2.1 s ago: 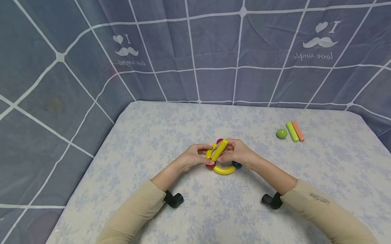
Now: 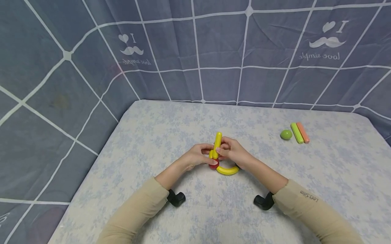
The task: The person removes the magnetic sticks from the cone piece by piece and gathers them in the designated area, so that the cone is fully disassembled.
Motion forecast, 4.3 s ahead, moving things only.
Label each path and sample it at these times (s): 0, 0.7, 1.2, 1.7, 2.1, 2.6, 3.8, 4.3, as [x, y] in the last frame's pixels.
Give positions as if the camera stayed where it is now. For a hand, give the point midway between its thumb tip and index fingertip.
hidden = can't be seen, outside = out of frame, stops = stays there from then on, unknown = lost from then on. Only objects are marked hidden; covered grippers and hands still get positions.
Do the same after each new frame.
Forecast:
straight yellow magnetic stick: [217, 146] [216, 140] [222, 135] [232, 131] [246, 128] [273, 125] [320, 123] [318, 131]
right hand: [213, 147] [213, 142] [219, 136] [231, 130] [244, 127] [271, 124] [318, 120] [319, 128]

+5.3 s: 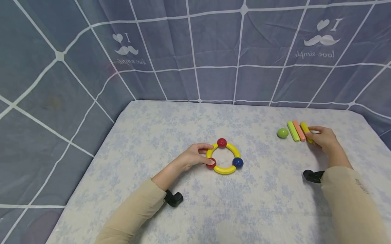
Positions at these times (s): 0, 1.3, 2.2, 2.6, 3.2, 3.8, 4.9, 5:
right hand: [307, 131] [308, 129] [267, 134] [237, 153] [221, 167] [219, 171] stops

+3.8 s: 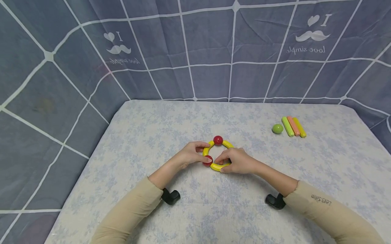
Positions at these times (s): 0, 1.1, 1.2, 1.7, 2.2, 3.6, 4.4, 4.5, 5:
curved yellow magnetic stick: [221, 168] [221, 168] [222, 170] [231, 170] [242, 168] [249, 154] stops
red magnetic ball: [207, 161] [207, 161] [207, 161] [206, 161] [204, 162] [201, 169] [202, 172] hidden hidden
red magnetic ball: [218, 140] [218, 140] [218, 140] [218, 140] [218, 143] [214, 148] stops
blue magnetic ball: hidden hidden hidden hidden [242, 152] [238, 143] stops
left hand: [209, 154] [209, 154] [208, 154] [208, 154] [207, 157] [202, 153] [240, 134] [241, 137] [239, 142]
right hand: [216, 169] [215, 169] [216, 171] [228, 172] [239, 164] [242, 149] stops

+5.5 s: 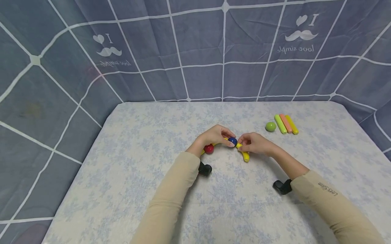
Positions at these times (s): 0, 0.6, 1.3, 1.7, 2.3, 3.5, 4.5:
curved yellow magnetic stick: [244, 152] [247, 150] [245, 130] [239, 124] stops
left hand: [233, 141] [233, 141] [234, 142] [233, 142] [234, 142] [214, 140] [217, 147]
right hand: [237, 148] [240, 145] [240, 125] [235, 119] [235, 119] [231, 139] [228, 144]

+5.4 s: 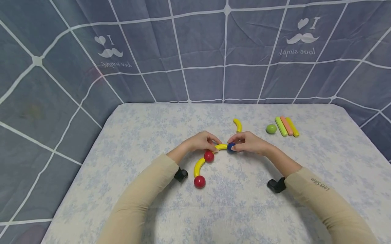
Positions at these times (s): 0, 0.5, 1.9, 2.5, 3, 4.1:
blue magnetic ball: [232, 147] [231, 149] [274, 139] stops
left hand: [218, 148] [217, 149] [217, 148] [217, 148] [217, 149] [204, 150]
right hand: [229, 146] [229, 147] [272, 136] [272, 135] [273, 135] [267, 130]

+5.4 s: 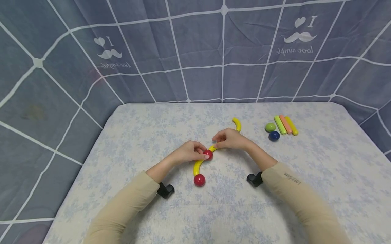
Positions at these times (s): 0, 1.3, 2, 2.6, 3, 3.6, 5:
curved yellow magnetic stick: [215, 147] [221, 154] [227, 156] [236, 140] [241, 133] [243, 128] [242, 127]
right hand: [211, 145] [216, 154] [221, 156] [232, 139] [237, 131] [243, 125] [224, 143]

